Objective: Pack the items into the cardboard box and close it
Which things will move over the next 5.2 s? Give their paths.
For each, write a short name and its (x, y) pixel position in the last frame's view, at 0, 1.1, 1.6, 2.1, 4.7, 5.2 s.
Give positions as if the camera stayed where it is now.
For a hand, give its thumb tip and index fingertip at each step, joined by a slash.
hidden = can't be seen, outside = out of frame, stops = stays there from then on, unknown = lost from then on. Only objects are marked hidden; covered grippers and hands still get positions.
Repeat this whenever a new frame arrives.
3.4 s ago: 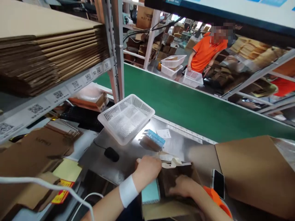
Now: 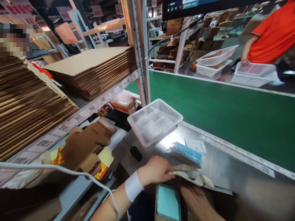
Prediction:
small cardboard box: (191, 203) (194, 207) (193, 202) (191, 201) (194, 219) (191, 212)
blue bubble-wrapped package: (187, 154) (187, 154) (187, 154) (187, 154) (187, 154) outside
dark flat bag with cream handles: (196, 180) (196, 177) (197, 177) (194, 177) (196, 187) (188, 179)
left hand: (174, 177)/(170, 175) (178, 177)/(176, 169) (178, 178)/(177, 172) (178, 181)/(178, 175) (175, 183)/(181, 166) outside
right hand: (189, 189)/(177, 183) (185, 197)/(173, 183) unknown

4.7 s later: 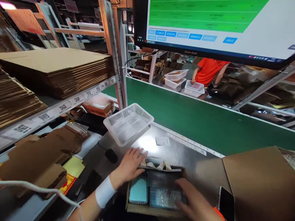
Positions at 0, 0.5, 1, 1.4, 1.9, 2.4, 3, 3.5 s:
small cardboard box: (157, 190) (157, 188) (161, 189) (161, 187) (156, 184) (158, 183) (160, 184) (158, 186)
blue bubble-wrapped package: (165, 196) (174, 195) (169, 193) (167, 192) (166, 190) (162, 192) (165, 193) hidden
dark flat bag with cream handles: (159, 167) (154, 162) (154, 162) (154, 162) (154, 162) (154, 162) (154, 162) (155, 171)
left hand: (145, 167)/(149, 153) (168, 215)/(179, 186) (160, 209)/(176, 181) (157, 209)/(175, 182) (165, 204)/(170, 180) (161, 207)/(168, 183) (164, 210)/(170, 186) (165, 200)/(171, 194)
right hand: (183, 200)/(177, 183) (185, 192)/(179, 186) (197, 191)/(182, 190) (197, 191)/(183, 190) unknown

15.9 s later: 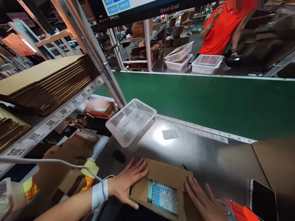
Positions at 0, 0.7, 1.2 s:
small cardboard box: (161, 192) (172, 187) (166, 188)
left hand: (137, 210)/(149, 170) (161, 201)/(167, 172) (165, 217)/(172, 172)

